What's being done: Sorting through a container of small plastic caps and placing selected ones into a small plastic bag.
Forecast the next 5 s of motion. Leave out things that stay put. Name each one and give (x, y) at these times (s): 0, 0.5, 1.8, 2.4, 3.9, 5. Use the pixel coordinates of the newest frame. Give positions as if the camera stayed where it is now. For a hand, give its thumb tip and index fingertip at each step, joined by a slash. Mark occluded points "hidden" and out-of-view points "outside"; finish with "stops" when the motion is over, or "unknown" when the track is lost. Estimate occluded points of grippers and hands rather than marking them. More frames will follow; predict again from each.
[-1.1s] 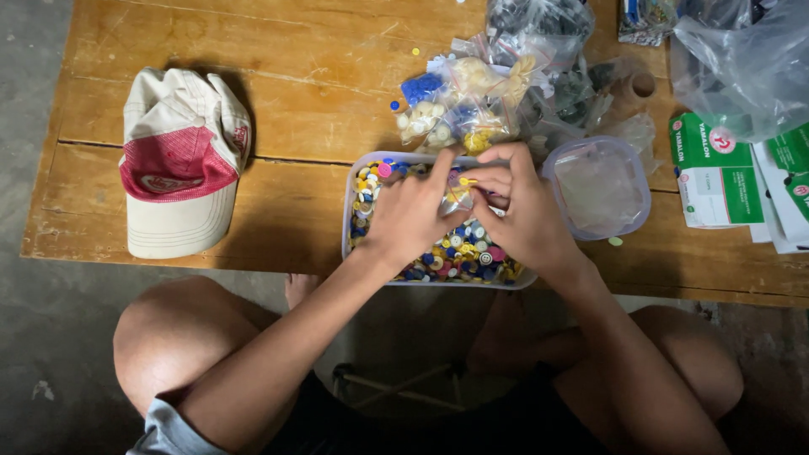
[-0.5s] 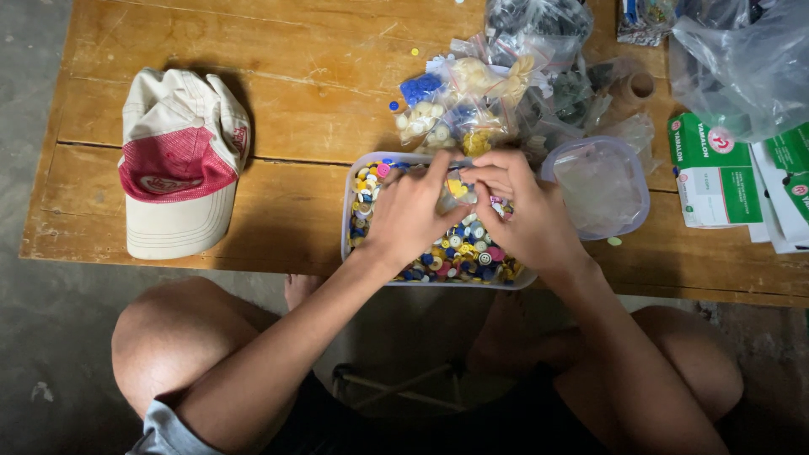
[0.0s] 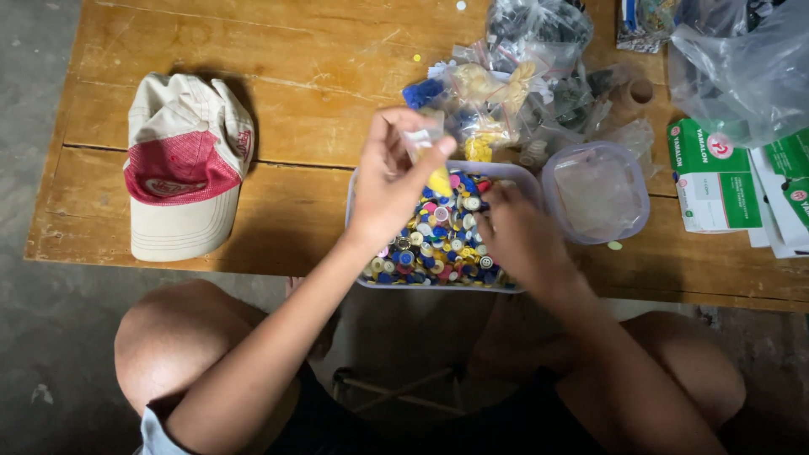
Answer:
small clear plastic bag with yellow caps: (430, 158) (406, 148) (422, 167) (423, 157) (436, 189) (433, 175)
small yellow plastic cap: hidden hidden hidden hidden (454, 201) (472, 180)
left hand: (444, 139)/(424, 117) (415, 119)/(425, 127) (455, 154)/(441, 151) (453, 156)/(443, 167) (451, 210)/(445, 178) (452, 194)/(449, 162)
right hand: (476, 211)/(488, 201) (470, 196)/(459, 186) (463, 241)/(465, 236) (465, 221)/(468, 223) (455, 210)/(448, 198) (474, 185)/(465, 172)

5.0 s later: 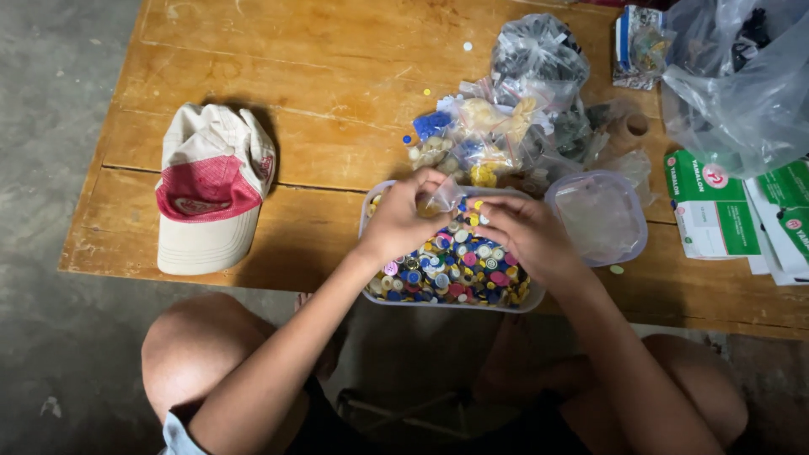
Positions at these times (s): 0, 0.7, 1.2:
small yellow plastic cap: (478, 205) (483, 197) (490, 193)
left hand: (458, 217)/(456, 188) (464, 222)/(475, 184) (459, 219)/(467, 182)
right hand: (479, 209)/(470, 197) (484, 200)/(476, 194) (490, 196)/(483, 187)

